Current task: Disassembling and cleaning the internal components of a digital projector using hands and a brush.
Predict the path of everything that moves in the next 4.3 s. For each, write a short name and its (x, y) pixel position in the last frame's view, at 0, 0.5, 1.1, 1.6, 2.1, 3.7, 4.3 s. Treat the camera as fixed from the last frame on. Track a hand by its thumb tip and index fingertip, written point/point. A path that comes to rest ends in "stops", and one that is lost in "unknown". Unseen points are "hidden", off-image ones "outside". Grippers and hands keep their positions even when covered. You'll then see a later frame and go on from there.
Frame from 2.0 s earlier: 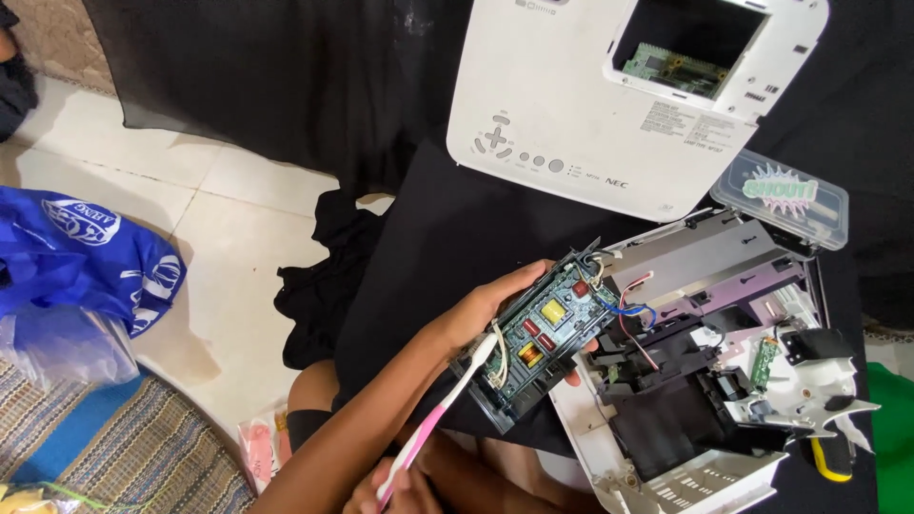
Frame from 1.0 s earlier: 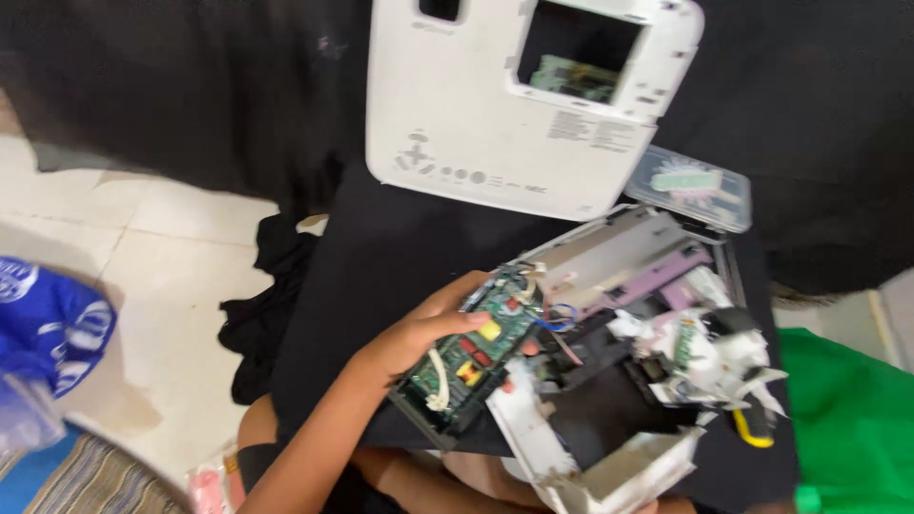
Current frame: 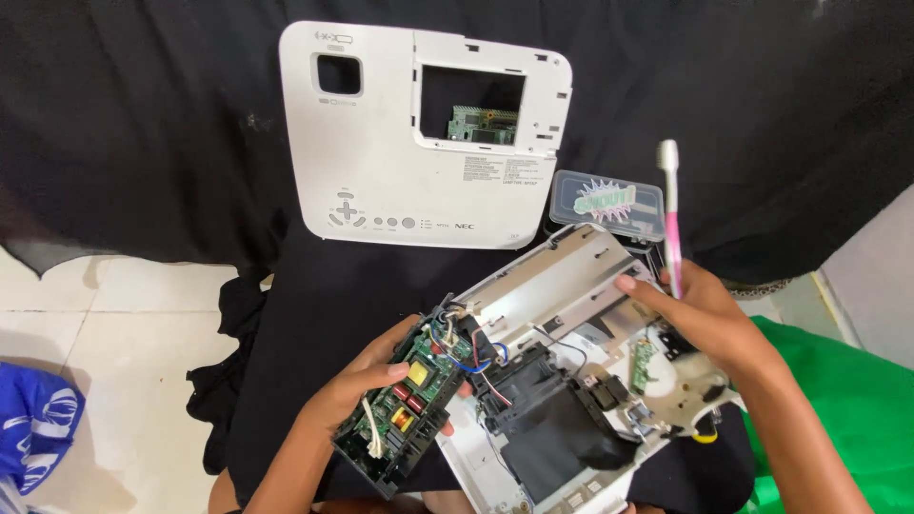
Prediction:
pink and white toothbrush: (673, 226) (713, 153) (702, 150) (585, 330) (506, 452) (520, 425) (510, 412)
circuit board in black plastic housing: (407, 397) (468, 337) (468, 348) (485, 356) (466, 362) stops
open white projector base chassis: (578, 371) (624, 312) (618, 319) (601, 310) stops
left hand: (410, 363)/(444, 321) (479, 309)/(515, 262) (466, 282)/(506, 291) (478, 306)/(506, 297) (474, 308)/(509, 305) (480, 306)/(456, 325) (480, 308)/(453, 323)
right hand: (623, 276)/(650, 291) (672, 219)/(684, 228) (670, 197)/(719, 227) unknown

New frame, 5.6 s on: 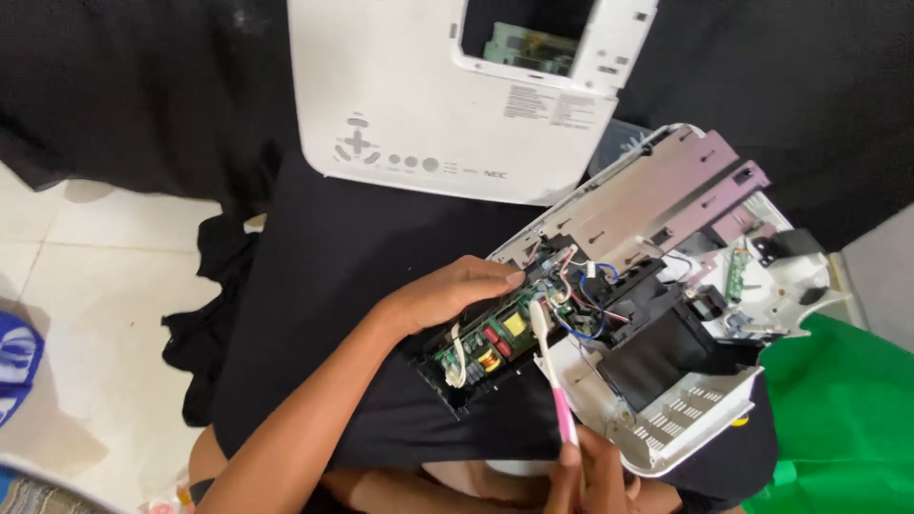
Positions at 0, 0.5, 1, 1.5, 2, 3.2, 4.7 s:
pink and white toothbrush: (558, 390) (562, 376) (764, 425) (548, 366) (558, 371) (576, 320) (601, 262)
circuit board in black plastic housing: (497, 340) (496, 342) (487, 350) (474, 346) (486, 348) (493, 343) (471, 342)
left hand: (520, 281)/(480, 295) (521, 276)/(473, 284) (526, 282)/(467, 301) (517, 279)/(464, 298) (520, 284)/(530, 289) (524, 266)/(544, 279) (512, 277)/(531, 311)
right hand: (577, 447)/(569, 440) (571, 434)/(560, 423) (708, 422)/(729, 442) (557, 333)/(564, 308) (556, 323)/(563, 323) (570, 307)/(562, 311) (598, 279)/(586, 301)

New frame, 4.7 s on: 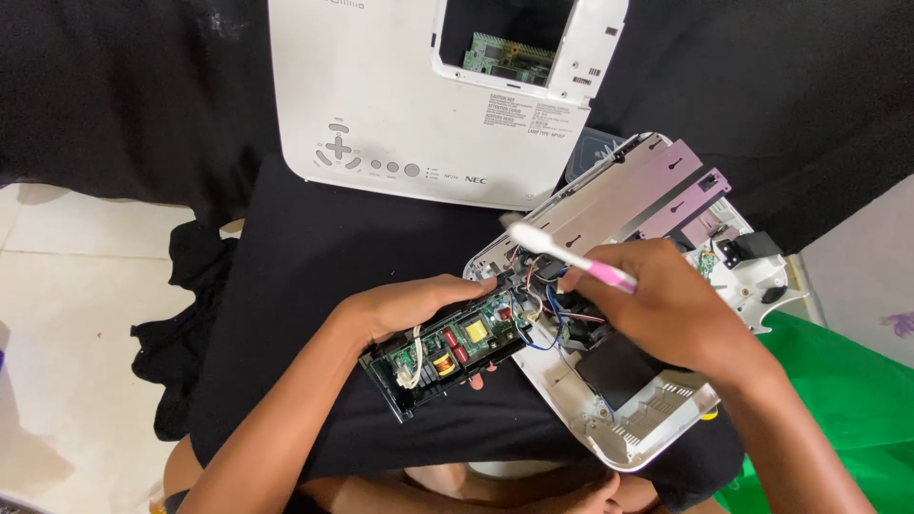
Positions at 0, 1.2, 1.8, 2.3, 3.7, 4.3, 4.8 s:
pink and white toothbrush: (578, 263) (570, 295) (563, 280) (550, 278) (607, 343) (615, 344) (643, 292)
left hand: (494, 279)/(512, 312) (505, 279)/(528, 329) (502, 272)/(526, 336) (503, 277)/(525, 335) (495, 279)/(512, 329) (490, 279)/(507, 308) (497, 280)/(502, 348)
right hand: (576, 279)/(565, 302) (549, 299)/(529, 290) (547, 288)/(536, 293) (544, 295)/(536, 304) (648, 360)/(629, 357) (651, 356)/(645, 362) (675, 312)/(680, 331)

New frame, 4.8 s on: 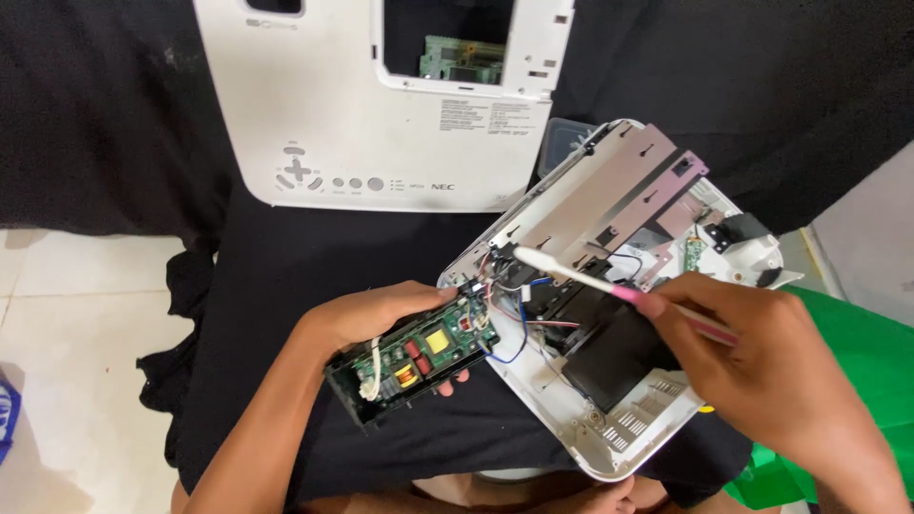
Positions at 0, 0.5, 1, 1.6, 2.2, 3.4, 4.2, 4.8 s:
pink and white toothbrush: (614, 290) (593, 292) (593, 273) (631, 284) (611, 299) (616, 245) (497, 434) (500, 432)
circuit board in black plastic housing: (417, 356) (417, 356) (425, 364) (452, 381) (448, 386) (452, 396) (454, 377) (451, 373)
left hand: (461, 290)/(475, 358) (462, 291)/(476, 347) (441, 300)/(473, 353) (417, 307)/(494, 354) (424, 299)/(480, 339) (451, 324)/(462, 316) (445, 328)/(460, 315) (444, 321)/(466, 314)
right hand: (647, 309)/(656, 328) (628, 306)/(628, 320) (619, 288)/(625, 299) (664, 302)/(653, 322) (642, 324)/(625, 298) (655, 269)/(644, 257) (537, 461)/(514, 444) (505, 480)/(492, 442)

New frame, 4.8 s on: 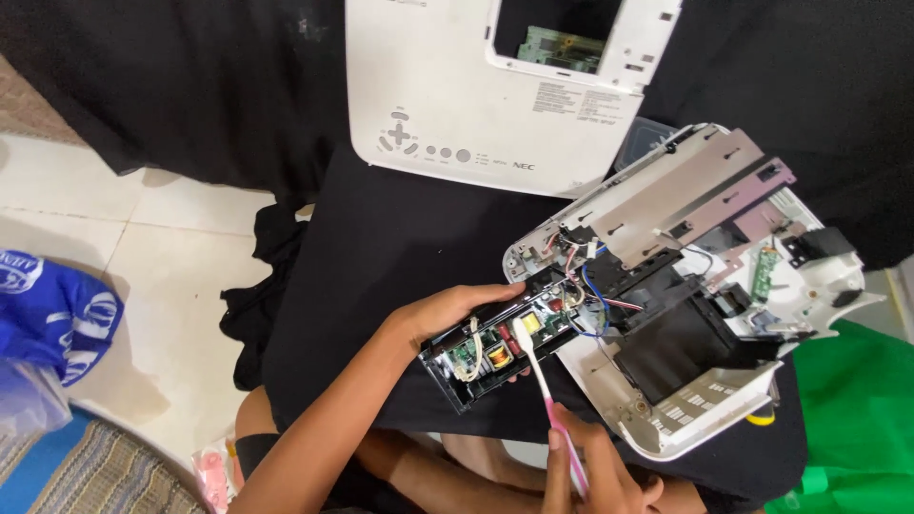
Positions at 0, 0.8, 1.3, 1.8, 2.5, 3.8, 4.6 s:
pink and white toothbrush: (548, 401) (524, 408) (525, 413) (551, 412) (540, 423) (519, 419) (518, 433)
left hand: (510, 288)/(528, 290) (516, 287)/(533, 302) (523, 283)/(543, 303) (522, 285)/(540, 320) (525, 283)/(543, 313) (518, 281)/(533, 316) (521, 282)/(535, 326)
right hand: (547, 446)/(539, 410) (529, 439)/(520, 426) (532, 440)/(523, 431) (563, 450)/(544, 436) (564, 462)/(579, 451) (538, 448)/(532, 441) (543, 456)/(530, 448)

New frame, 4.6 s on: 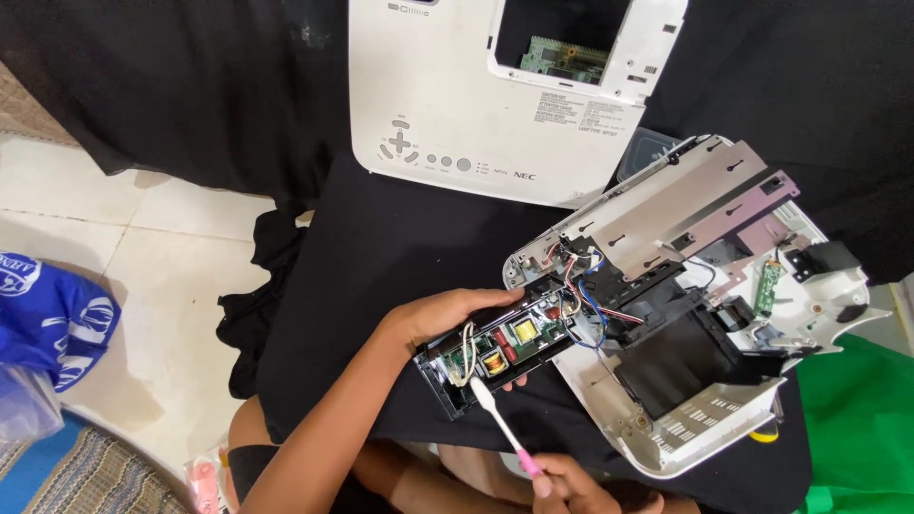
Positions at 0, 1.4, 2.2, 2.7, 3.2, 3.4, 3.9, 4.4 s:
pink and white toothbrush: (517, 447) (550, 431) (558, 427) (530, 411) (543, 404) (539, 409) (530, 412) (518, 405)
left hand: (522, 294)/(535, 338) (523, 294)/(541, 349) (525, 293)/(544, 349) (521, 290)/(535, 321) (523, 289)/(538, 329) (523, 288)/(535, 330) (517, 289)/(537, 314) (521, 289)/(539, 334)
right hand: (542, 470)/(530, 462) (570, 464)/(545, 451) (570, 464)/(547, 457) (553, 445)/(528, 435) (558, 439)/(556, 434) (554, 442)/(546, 444) (544, 444)/(535, 434) (532, 438)/(517, 428)

